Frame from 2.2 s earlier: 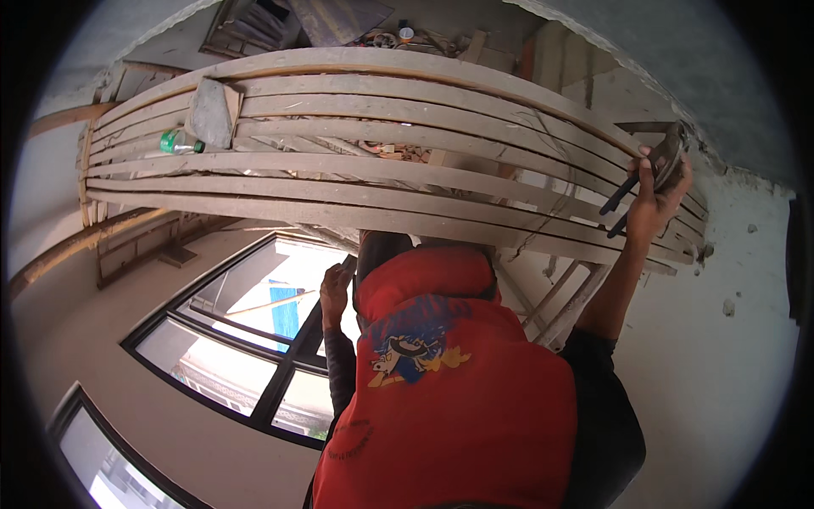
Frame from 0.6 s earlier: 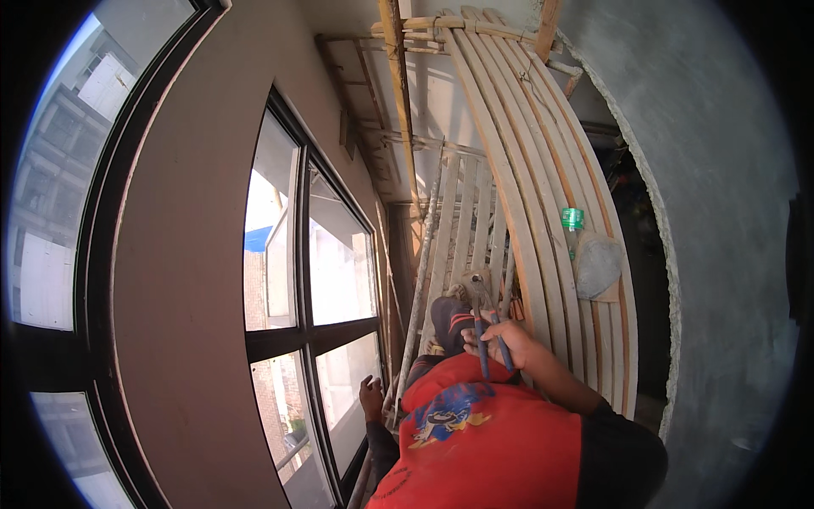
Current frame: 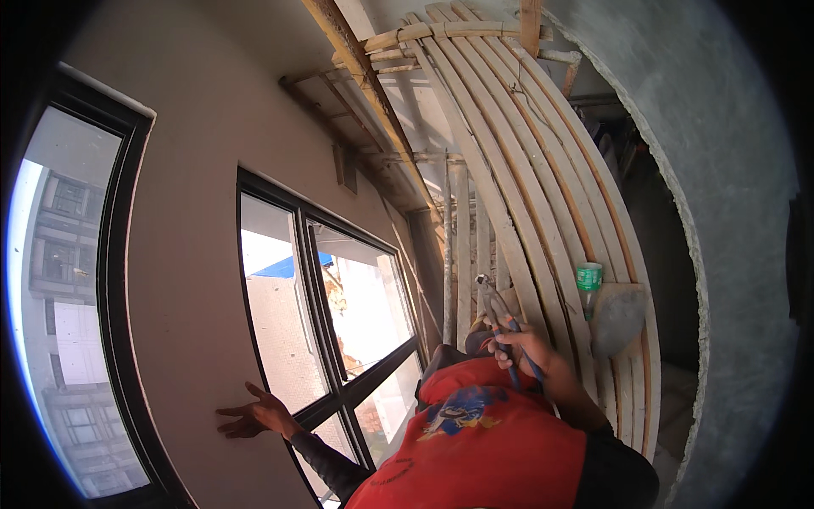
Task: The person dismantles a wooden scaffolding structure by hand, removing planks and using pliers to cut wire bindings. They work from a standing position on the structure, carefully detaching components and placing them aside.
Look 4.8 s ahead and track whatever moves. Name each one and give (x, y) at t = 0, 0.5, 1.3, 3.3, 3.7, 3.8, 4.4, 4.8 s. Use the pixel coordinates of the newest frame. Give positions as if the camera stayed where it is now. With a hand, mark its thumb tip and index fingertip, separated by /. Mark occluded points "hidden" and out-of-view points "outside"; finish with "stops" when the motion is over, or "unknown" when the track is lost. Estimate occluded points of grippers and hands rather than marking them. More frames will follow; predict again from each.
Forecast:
blue-handled pincer pliers: (502, 326) (529, 275) (515, 204) (483, 123) (477, 127) (477, 128) (469, 130) (467, 130)
left hand: (246, 384)/(221, 405) (234, 359)/(209, 402) (223, 377)/(208, 403) unknown
right hand: (501, 337)/(493, 329) (521, 284)/(515, 276) (516, 224)/(528, 199) (479, 132)/(481, 122) (481, 139)/(478, 124) (481, 140)/(477, 123) (477, 141)/(472, 128) (475, 142)/(474, 132)

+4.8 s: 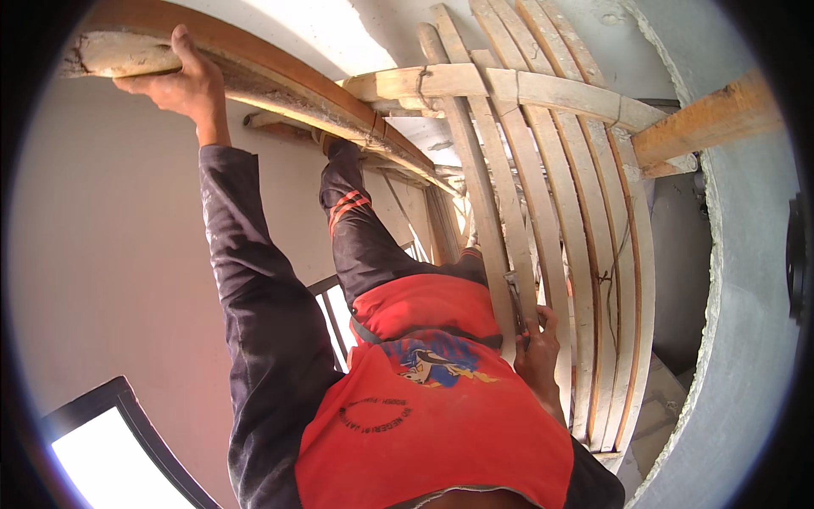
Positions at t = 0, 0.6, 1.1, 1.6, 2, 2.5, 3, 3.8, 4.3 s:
blue-handled pincer pliers: (519, 307) (532, 305) (529, 131) (496, 65) (480, 54) (469, 41) (479, 46) (447, 46) (436, 39)
left hand: (191, 27)/(117, 77) (206, 47)/(128, 100) (386, 93)/(406, 114) (399, 79)/(402, 88) (401, 81)/(402, 91) (423, 95)/(414, 110) (442, 106)/(436, 106) (424, 101)/(417, 87) (421, 101)/(412, 85)
right hand: (524, 337)/(527, 319) (534, 332)/(536, 312) (573, 158)/(560, 131) (540, 66)/(515, 42) (508, 57)/(477, 28) (492, 48)/(477, 20) (505, 45)/(470, 15) (474, 48)/(433, 26) (454, 46)/(417, 26)

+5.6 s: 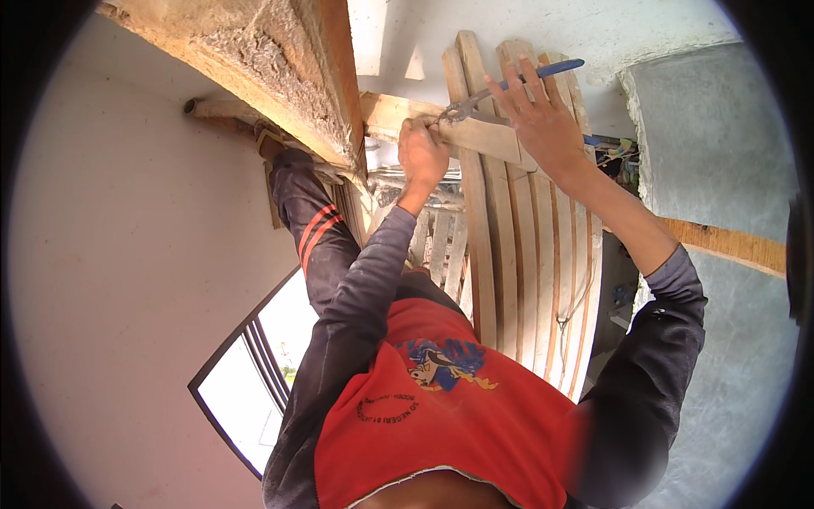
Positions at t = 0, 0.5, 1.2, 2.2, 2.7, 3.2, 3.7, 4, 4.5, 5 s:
blue-handled pincer pliers: (499, 104) (500, 117) (491, 124) (508, 186) (491, 165) (476, 195) (464, 209) (472, 213) (487, 194) (477, 202)
short pale wooden plank: (426, 120) (426, 120) (426, 120) (426, 120) (409, 125) (416, 128) (426, 133) (428, 133) (420, 132) (421, 132)
twisted binding wire: (436, 121) (438, 119) (431, 131) (449, 142) (442, 144) (444, 144) stops
left hand: (435, 128)/(432, 123) (431, 125)/(429, 124) (460, 145)/(456, 141) (485, 165)/(499, 187) (414, 112)/(404, 124) (417, 114)/(405, 130) (470, 147)/(454, 149) (469, 156)/(456, 156) (414, 121)/(395, 140) (417, 120)/(408, 124)
right hand: (524, 114)/(490, 76) (517, 131)/(485, 95) (518, 126)/(508, 103) (520, 217)/(518, 213) (541, 218)/(532, 158) (484, 257)/(512, 208) (466, 268)/(491, 220) (497, 248)/(458, 239) (527, 246)/(526, 222) (504, 265)/(525, 224)

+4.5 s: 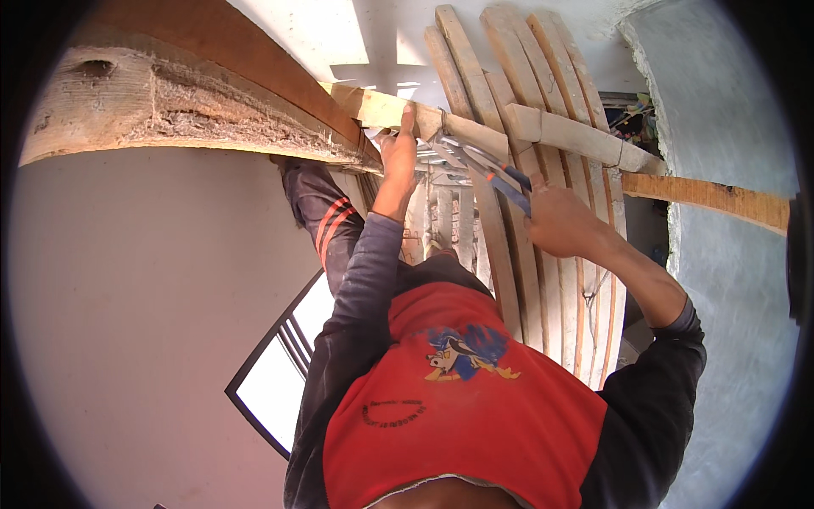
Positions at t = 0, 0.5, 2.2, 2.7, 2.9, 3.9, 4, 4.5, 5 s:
blue-handled pincer pliers: (490, 172) (480, 181) (460, 196) (456, 204) (451, 204) (471, 195) (471, 193) (472, 194) (470, 203)
left hand: (405, 107)/(393, 128) (409, 105)/(404, 110) (411, 92)/(414, 104) (432, 109)/(448, 123) (430, 109)/(441, 122) (404, 113)/(411, 125) (402, 118)/(409, 128) (406, 125)/(407, 128) (489, 161)/(478, 168)
right hand: (538, 221)/(536, 195) (515, 245)/(533, 198) (462, 253)/(494, 230) (446, 261)/(483, 232) (444, 268)/(477, 238) (485, 249)/(509, 219) (481, 248)/(505, 220) (483, 249)/(498, 220) (465, 254)/(494, 221)

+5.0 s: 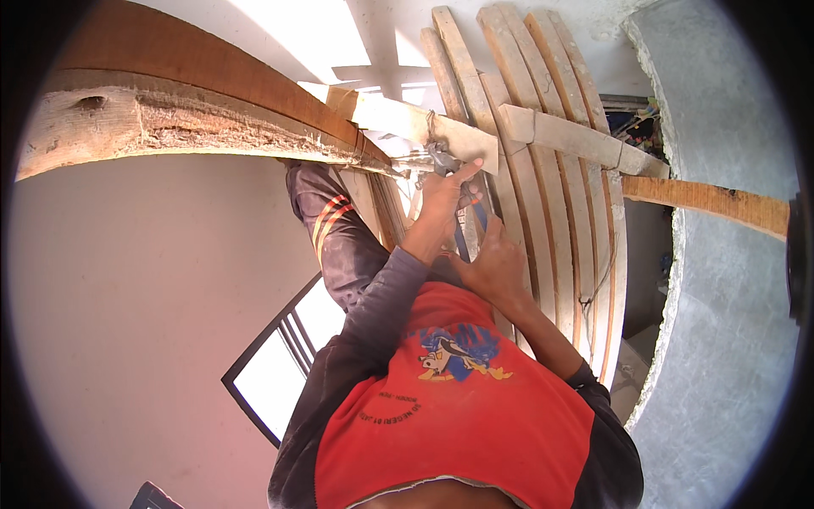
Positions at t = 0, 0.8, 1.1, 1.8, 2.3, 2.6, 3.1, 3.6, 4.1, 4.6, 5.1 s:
blue-handled pincer pliers: (463, 204) (458, 208) (485, 178) (479, 181) (479, 176) (480, 186) (497, 168) (493, 158) (499, 177) (505, 173) (504, 165)
short pale wooden plank: (402, 121) (400, 121) (405, 119) (408, 120) (405, 121) (410, 121) (413, 116) (411, 103) (408, 107) (403, 106) (396, 102)
left hand: (480, 162)/(471, 168) (389, 114)/(407, 117) (394, 106)/(407, 106) (399, 120)/(408, 126) (414, 136)/(404, 132) (407, 123)/(416, 130) (410, 113)/(418, 120) (406, 98)/(416, 108) (397, 109)/(406, 109) (387, 104)/(399, 115) (377, 101)/(389, 112)
right hand: (456, 254)/(487, 222) (488, 258)/(458, 249) (527, 231)/(534, 198) (517, 232)/(503, 190) (529, 217)/(511, 170) (513, 244)/(509, 215) (553, 212)/(544, 180) (549, 199)/(522, 159) (548, 223)/(521, 187) (552, 220)/(539, 202) (552, 212)/(538, 189)

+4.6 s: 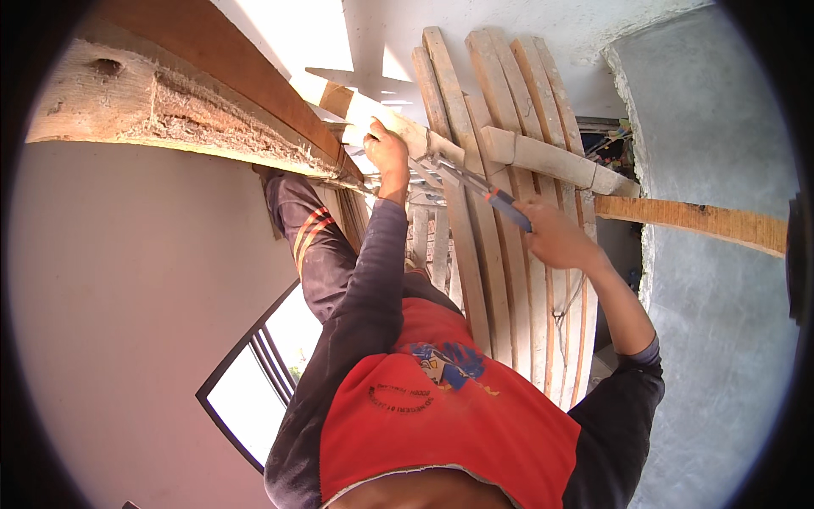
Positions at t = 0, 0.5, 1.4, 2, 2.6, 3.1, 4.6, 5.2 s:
blue-handled pincer pliers: (485, 191) (484, 183) (488, 183) (475, 190) (493, 182) (497, 174) (478, 149) (447, 154)
twisted binding wire: (427, 149) (425, 140) (425, 149) (418, 148) (426, 153) (428, 150) (409, 160) (405, 167)
left hand: (370, 120)/(380, 132) (360, 117)/(370, 129) (363, 120)/(374, 135) (367, 132)/(363, 143) (362, 124)/(373, 137) (353, 115)/(364, 126) (366, 133)/(363, 141) (408, 168)/(392, 157)
right hand: (529, 235)/(517, 218) (529, 228)/(515, 206) (533, 220)/(526, 211) (519, 235)/(513, 228) (554, 217)/(535, 191) (549, 216)/(532, 195) (538, 172)/(525, 165) (504, 161)/(500, 152)

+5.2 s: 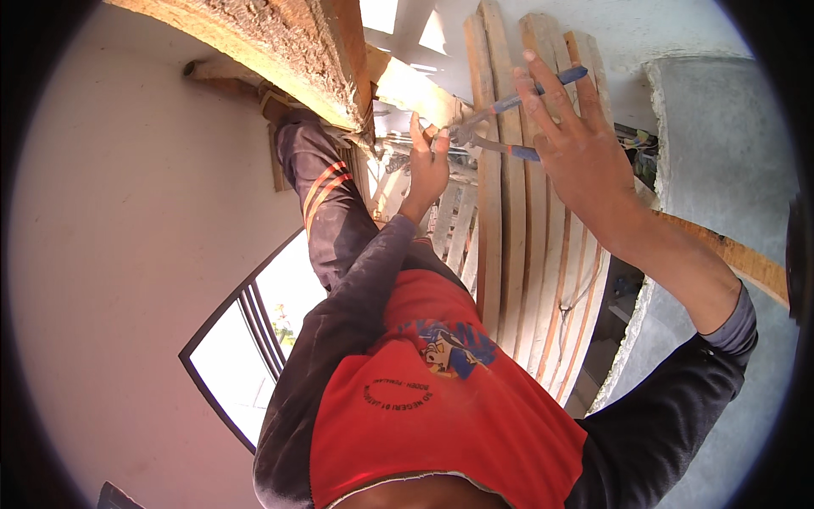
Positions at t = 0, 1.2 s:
blue-handled pincer pliers: (502, 127) (535, 173)
left hand: (444, 133)/(427, 120) (448, 119)/(447, 110)
right hand: (560, 148)/(557, 138) (583, 219)/(570, 196)

